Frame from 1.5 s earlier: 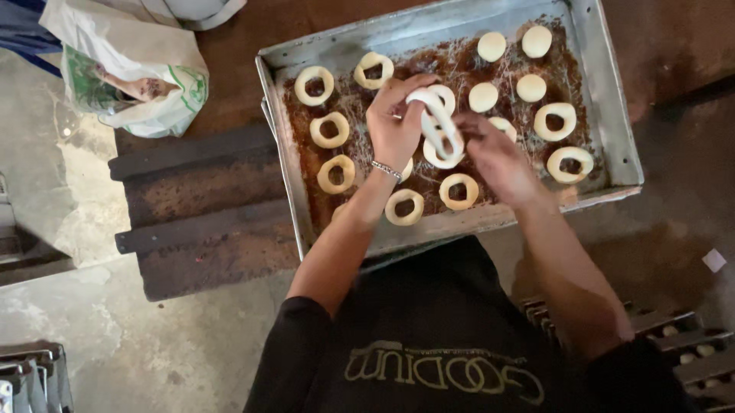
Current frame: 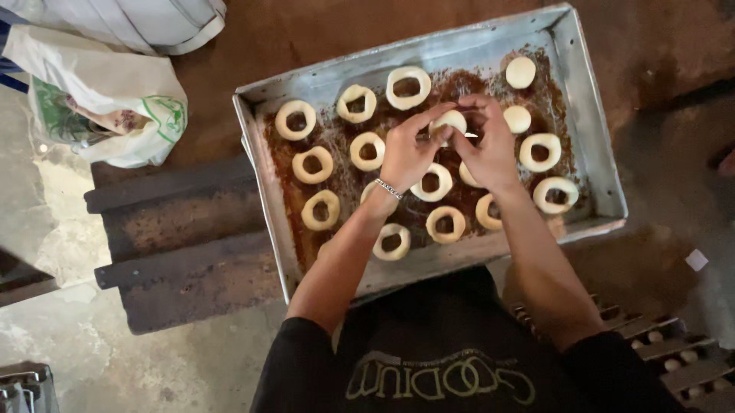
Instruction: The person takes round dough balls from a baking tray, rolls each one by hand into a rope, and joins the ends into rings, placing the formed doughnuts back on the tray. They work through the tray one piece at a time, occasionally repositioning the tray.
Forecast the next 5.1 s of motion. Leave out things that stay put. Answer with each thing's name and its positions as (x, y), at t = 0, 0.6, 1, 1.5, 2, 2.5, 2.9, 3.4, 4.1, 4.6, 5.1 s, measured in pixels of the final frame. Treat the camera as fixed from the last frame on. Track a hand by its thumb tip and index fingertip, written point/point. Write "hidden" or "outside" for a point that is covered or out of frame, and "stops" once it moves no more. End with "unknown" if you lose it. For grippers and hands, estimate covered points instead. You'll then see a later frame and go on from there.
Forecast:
pale dough piece: (450, 124) (461, 160) (437, 135) (464, 76) stops
pale dough piece: (469, 130) (469, 130) (469, 130) (469, 130) (461, 139) (477, 169) (475, 171) (473, 124) stops
pale dough piece: (516, 118) (516, 118) (516, 118) (516, 118) (516, 118) (516, 118) (516, 118) (516, 118) (504, 131) (481, 178) (466, 171)
left hand: (448, 131)/(448, 103) (427, 149)/(422, 124) (415, 116)/(418, 87) (448, 86)/(453, 76) (451, 136)/(456, 117) (466, 169)/(468, 131) (446, 146)/(444, 116) (461, 130)/(463, 99) (481, 144)/(485, 124) (476, 186)/(480, 149) (428, 157)/(431, 123)
right hand: (450, 131)/(463, 102) (482, 188)/(483, 143) (487, 150)/(488, 114) (477, 88)/(473, 68) (459, 145)/(472, 127) (481, 170)/(485, 134) (513, 181)/(503, 141) (491, 139)/(495, 124) (499, 138)/(517, 122) (472, 165)/(487, 130) (484, 182)/(485, 138)

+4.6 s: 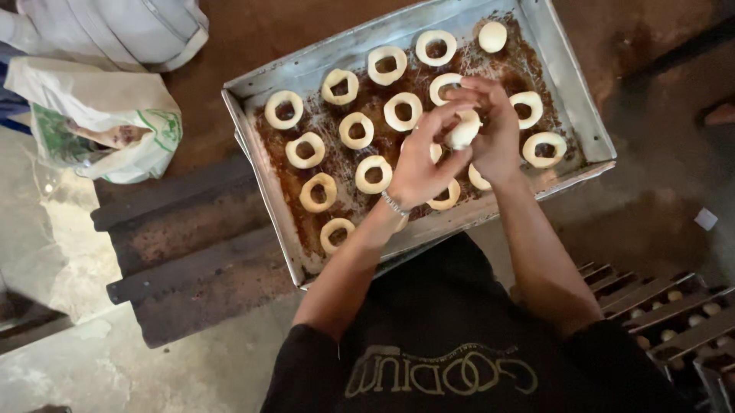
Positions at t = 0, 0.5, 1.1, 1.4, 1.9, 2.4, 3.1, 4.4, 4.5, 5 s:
pale dough piece: (463, 128) (448, 126) (506, 74) (505, 69) stops
pale dough piece: (493, 37) (493, 37) (493, 37) (493, 37) (445, 67) (454, 110) (498, 44) (376, 152) (352, 164) (325, 200)
left hand: (461, 141)/(458, 101) (412, 125)/(411, 89) (483, 94)/(502, 74) (495, 92)/(495, 79) (439, 81)/(433, 51) (447, 119)/(439, 77) (448, 92)/(461, 49) (298, 105)/(322, 102) (251, 110)/(272, 96) (161, 157)/(169, 135)
right hand: (455, 126)/(464, 88) (468, 138)/(463, 96) (514, 93)/(513, 74) (506, 84)/(513, 67) (447, 84)/(454, 59) (472, 122)/(472, 76) (549, 55)/(559, 30) (423, 181)/(429, 160) (415, 195)/(420, 180) (415, 199)/(411, 190)

